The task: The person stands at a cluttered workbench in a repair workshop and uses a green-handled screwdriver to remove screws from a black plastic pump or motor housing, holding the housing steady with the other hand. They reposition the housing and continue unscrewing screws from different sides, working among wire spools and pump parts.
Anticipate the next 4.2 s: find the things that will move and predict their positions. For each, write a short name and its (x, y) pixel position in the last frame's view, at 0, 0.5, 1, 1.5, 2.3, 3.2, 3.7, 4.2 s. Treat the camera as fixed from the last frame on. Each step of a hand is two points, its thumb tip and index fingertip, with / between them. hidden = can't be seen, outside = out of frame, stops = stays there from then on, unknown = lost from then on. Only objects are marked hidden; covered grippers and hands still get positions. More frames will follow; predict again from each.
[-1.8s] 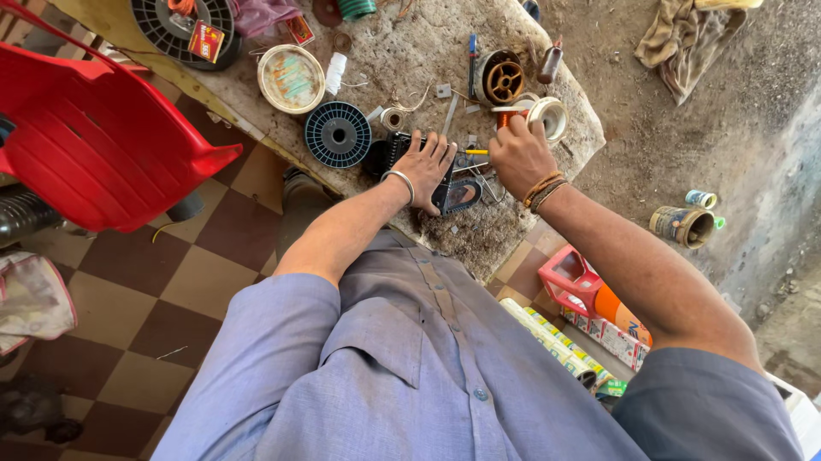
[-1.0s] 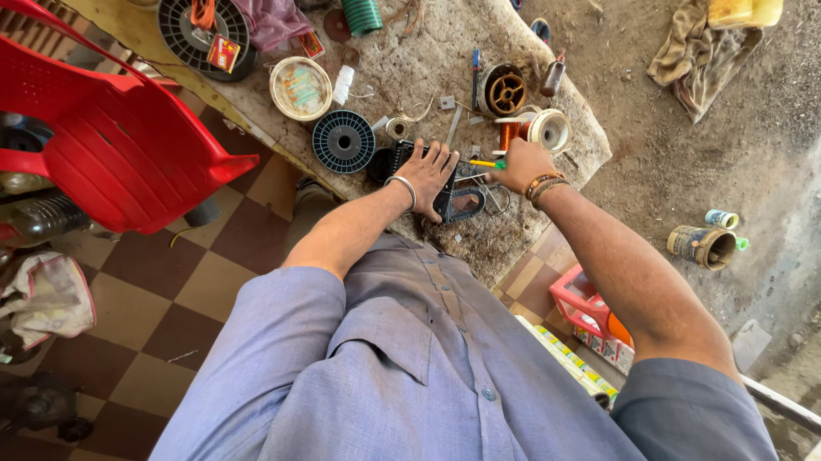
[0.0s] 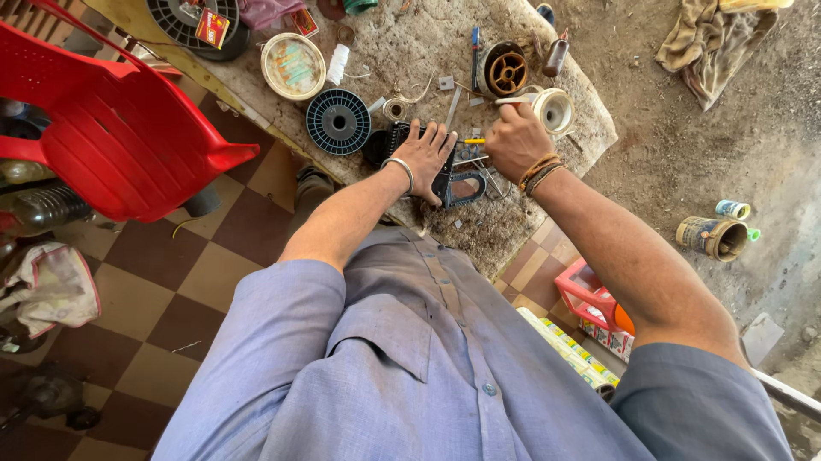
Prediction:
green-handled screwdriver with yellow shaft: (477, 141) (522, 145) (475, 239) (445, 237) (393, 312) (441, 289) (501, 291) (502, 285)
left hand: (434, 209)/(452, 130) (436, 212)/(454, 133) (327, 154)/(299, 109) outside outside (246, 122)/(252, 117) (371, 185)/(374, 181) (375, 189)/(375, 187)
right hand: (482, 134)/(504, 140) (530, 154)/(536, 168) (479, 248)/(467, 257) (446, 247)/(442, 259) (384, 322)/(384, 322) (433, 307)/(429, 303) (496, 311)/(490, 307) (498, 306)/(491, 303)

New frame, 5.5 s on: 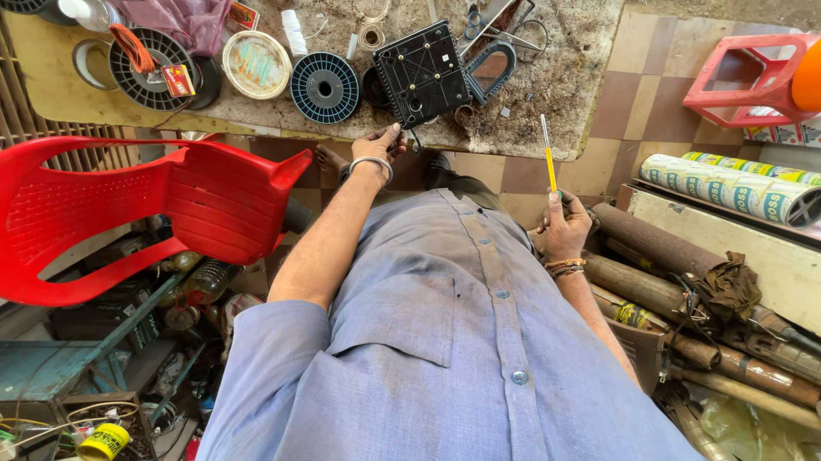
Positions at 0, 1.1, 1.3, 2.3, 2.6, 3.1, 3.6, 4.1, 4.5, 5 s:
green-handled screwdriver with yellow shaft: (550, 170) (550, 164) (551, 161) (549, 162) (549, 163) (548, 167) (543, 162) (487, 165) (358, 122) (211, 205)
left hand: (400, 117)/(401, 120) (400, 114)/(400, 122) (400, 115)/(401, 121) (407, 116)/(408, 120) (403, 116)/(406, 120) (405, 124)/(406, 124) (404, 124)/(408, 134) (402, 139)/(407, 143) (352, 149)/(364, 145) (254, 221)/(264, 215)
right hand: (554, 193)/(548, 190) (553, 186)/(548, 184) (555, 184)/(549, 183) (553, 184)/(548, 181) (552, 185)/(548, 183) (551, 190)/(546, 188) (547, 186)/(542, 184) (466, 181)/(466, 169) (353, 165)/(349, 156) (259, 229)/(249, 220)

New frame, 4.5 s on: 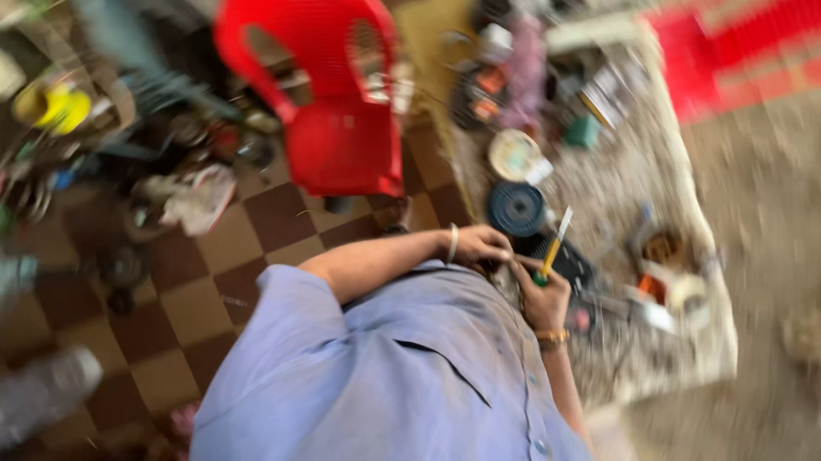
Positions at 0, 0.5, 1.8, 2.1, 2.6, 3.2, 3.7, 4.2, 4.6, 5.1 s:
green-handled screwdriver with yellow shaft: (550, 256) (435, 176) (442, 224) (430, 238) (437, 234) (460, 238) (545, 263) (534, 277) (511, 262) (507, 265)
left hand: (513, 256)/(514, 262) (425, 207)/(430, 212) (449, 257)/(446, 251) (441, 261)/(439, 257) (444, 260)/(441, 258) (445, 268)/(442, 269) (482, 270)/(490, 277) (521, 267)/(517, 253) (516, 251)/(517, 247) (523, 254)/(530, 265)
right hand: (514, 265)/(517, 258) (423, 214)/(424, 204) (448, 248)/(446, 239) (421, 240)/(420, 230) (440, 242)/(438, 231) (451, 247)/(450, 233) (534, 286)/(538, 281) (528, 289)/(532, 282) (514, 275)/(516, 262) (517, 278)/(518, 266)

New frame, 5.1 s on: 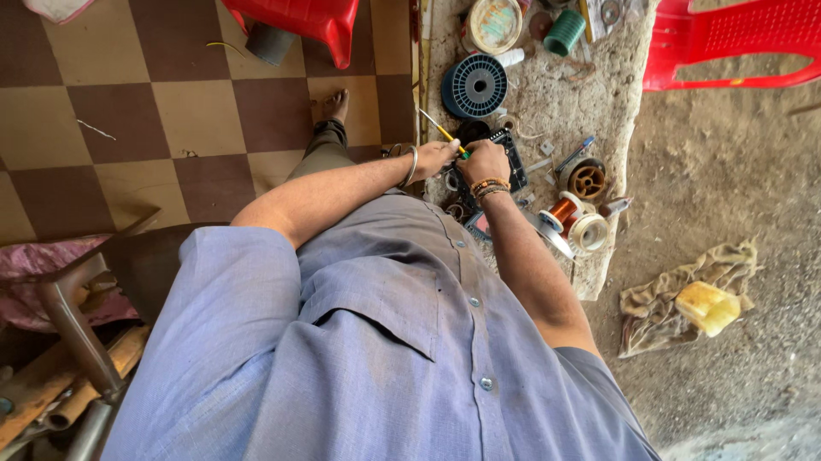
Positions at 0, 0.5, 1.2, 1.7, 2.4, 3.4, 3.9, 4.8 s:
green-handled screwdriver with yellow shaft: (449, 138) (489, 162) (488, 199) (491, 206) (487, 218) (488, 211) (489, 208) (496, 193)
left hand: (468, 135)/(468, 155) (462, 129)/(462, 149) (447, 137)/(448, 163) (432, 152)/(439, 149) (459, 160)/(460, 155) (456, 157)/(454, 158) (459, 157)/(457, 157) (451, 156)/(458, 155)
right hand: (455, 155)/(460, 144) (485, 183)/(493, 173) (491, 215)/(501, 209) (493, 223)/(503, 215) (489, 236)/(500, 228) (488, 226)/(499, 219) (489, 223)/(500, 216) (495, 205)/(505, 198)

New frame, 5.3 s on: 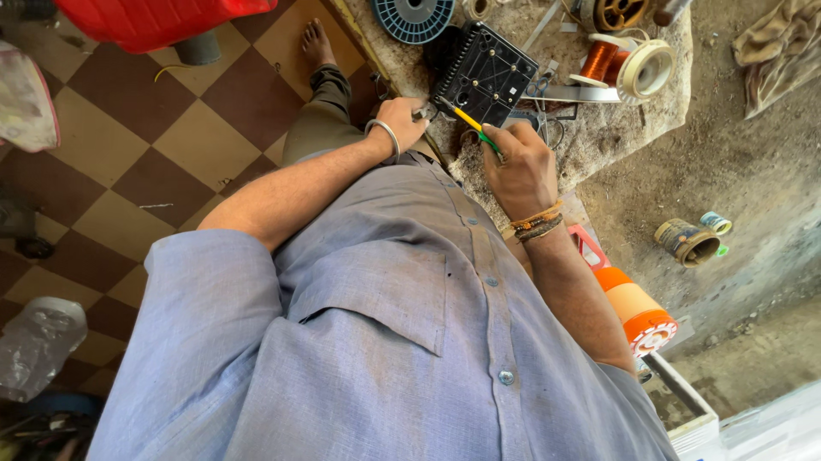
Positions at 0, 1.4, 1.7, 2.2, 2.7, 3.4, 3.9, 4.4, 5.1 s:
green-handled screwdriver with yellow shaft: (473, 125) (479, 112) (481, 108) (494, 100) (505, 89) (494, 81) (515, 107) (510, 111) (516, 103)
left hand: (432, 118)/(433, 97) (432, 116)/(457, 88) (441, 114)/(458, 81) (453, 101)/(461, 68) (476, 94)/(478, 61) (477, 86)/(483, 59) (465, 94)/(480, 76) (461, 106)/(478, 75) (472, 105)/(487, 70)
right hand: (483, 141)/(485, 127) (491, 131)/(495, 118) (489, 124)/(499, 117) (496, 111)/(519, 105) (511, 103)/(533, 88) (517, 98)/(528, 95) (533, 132)/(539, 110) (530, 134)/(529, 112) (535, 125)/(535, 105)

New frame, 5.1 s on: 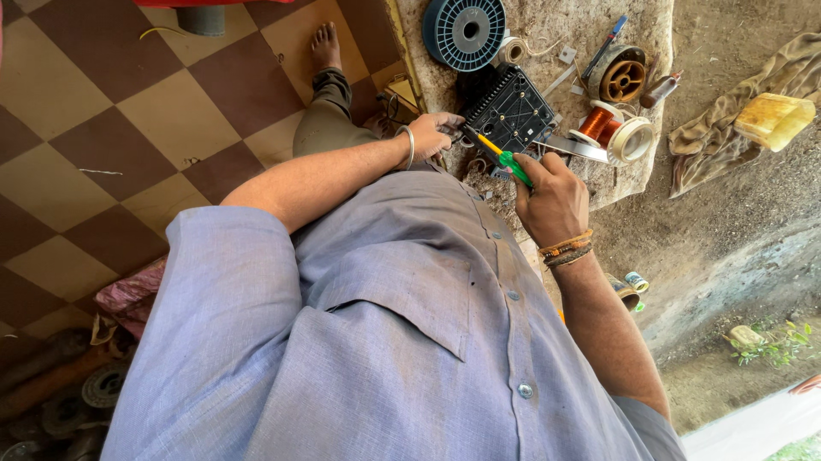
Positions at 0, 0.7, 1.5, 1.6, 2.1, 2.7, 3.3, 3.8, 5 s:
green-handled screwdriver with yellow shaft: (498, 151) (496, 150) (494, 143) (490, 142) (497, 132) (450, 123) (413, 130) (413, 112) (425, 103)
small brown bottle with nozzle: (659, 90) (659, 90) (659, 90) (659, 90) (659, 90) (672, 81) (662, 129) (559, 90) (476, 20)
left hand: (455, 143)/(472, 115) (453, 147)/(471, 118) (455, 146)/(475, 114) (454, 145)/(473, 113) (475, 138)/(486, 125) (458, 124)/(475, 115) (436, 125)/(447, 121) (441, 113)/(447, 109) (441, 73)/(440, 66)
right hand: (512, 174)/(514, 156) (510, 172)/(514, 156) (505, 167)/(516, 163) (498, 162)/(512, 161) (488, 135)/(507, 139) (693, 60)/(690, 83) (658, 116)/(683, 115) (566, 98)/(596, 92) (532, 238)/(532, 236)

